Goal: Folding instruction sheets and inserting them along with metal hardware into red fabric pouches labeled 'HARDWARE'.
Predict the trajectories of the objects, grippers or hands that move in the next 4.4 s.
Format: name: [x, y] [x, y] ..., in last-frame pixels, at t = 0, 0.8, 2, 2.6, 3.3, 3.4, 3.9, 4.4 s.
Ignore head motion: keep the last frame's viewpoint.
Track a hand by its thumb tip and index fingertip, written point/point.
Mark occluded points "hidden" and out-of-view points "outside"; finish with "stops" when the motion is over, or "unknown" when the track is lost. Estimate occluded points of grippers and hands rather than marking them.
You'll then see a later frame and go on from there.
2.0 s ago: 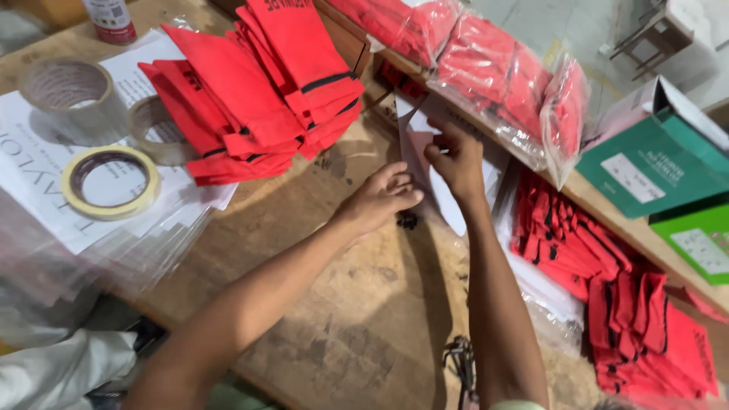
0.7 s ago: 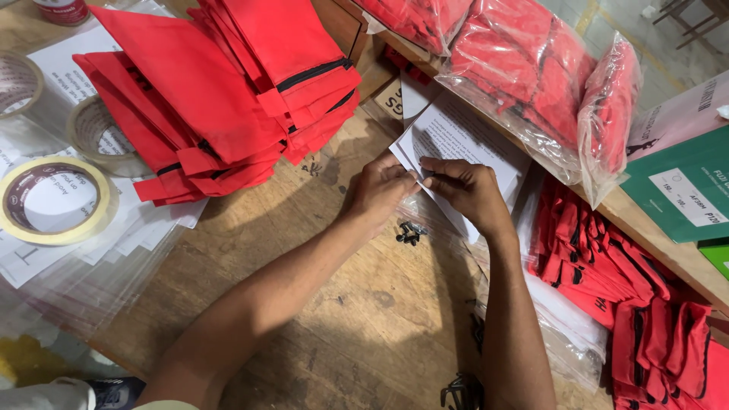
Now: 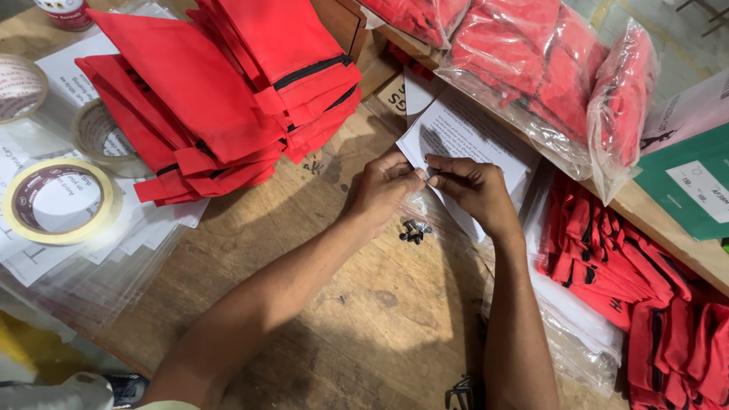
white printed instruction sheet: [467, 153] [468, 150] [279, 302] outside [294, 355] [292, 347] [274, 346] [266, 358]
left hand: [421, 177]/[423, 167] [420, 174]/[422, 162] [233, 287]/[246, 252] [171, 372]/[178, 355] [196, 363]/[210, 342] [198, 358]/[221, 342] [220, 351]/[246, 329] [205, 381]/[171, 345]
right hand: [431, 180]/[430, 158] [435, 176]/[431, 155] [388, 313]/[414, 278] outside/[338, 333] [412, 335]/[439, 309] [422, 335]/[436, 310] [349, 384]/[314, 353] outside/[281, 381]

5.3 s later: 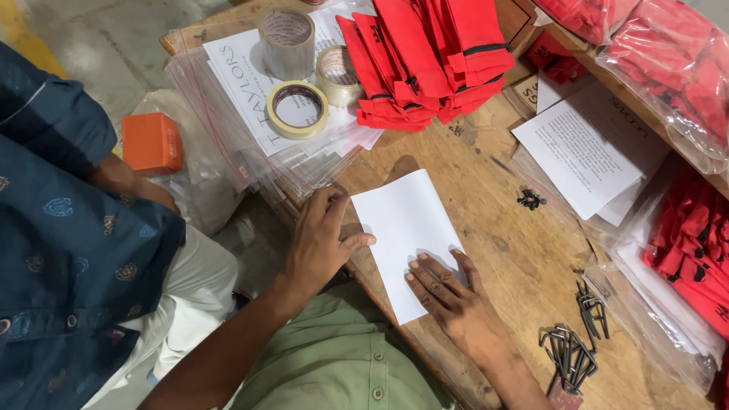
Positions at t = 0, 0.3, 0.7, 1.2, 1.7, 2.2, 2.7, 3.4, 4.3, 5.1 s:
white printed instruction sheet: [410, 241] [409, 238] [409, 237] [406, 241] [407, 242] [413, 251] [416, 249] [412, 258] [452, 257] [430, 266]
left hand: [372, 241]/[350, 197] [371, 239]/[359, 199] [370, 240]/[365, 211] [400, 265]/[446, 253] [405, 200]/[433, 181] [411, 205]/[432, 177] [406, 204]/[428, 176] [417, 217]/[449, 205] [424, 211]/[432, 208] [424, 221]/[433, 213]
right hand: [432, 305]/[410, 271] [432, 300]/[409, 269] [433, 300]/[410, 271] [442, 322]/[412, 276] [451, 300]/[435, 264] [435, 215]/[446, 186] [476, 288]/[484, 281] [465, 266]/[474, 263] [495, 252]/[494, 244] [483, 291]/[463, 249]

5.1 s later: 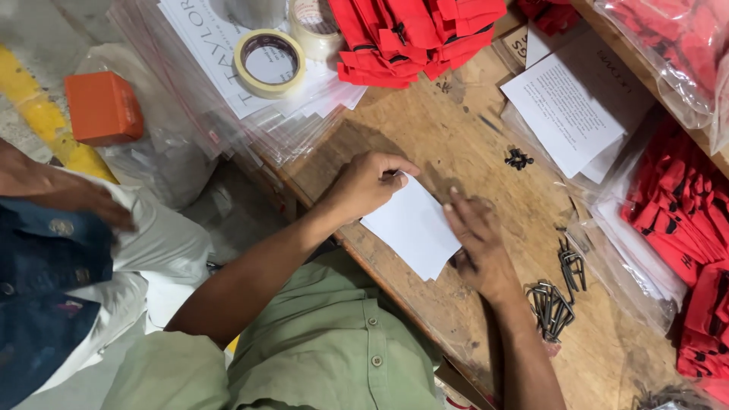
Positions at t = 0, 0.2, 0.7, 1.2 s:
left hand: [406, 179]/[415, 171] [406, 185]/[416, 173] [378, 202]/[399, 193] [377, 209]/[399, 198]
right hand: [466, 248]/[446, 207] [444, 256]/[422, 217] [454, 258]/[422, 220] [449, 260]/[425, 220]

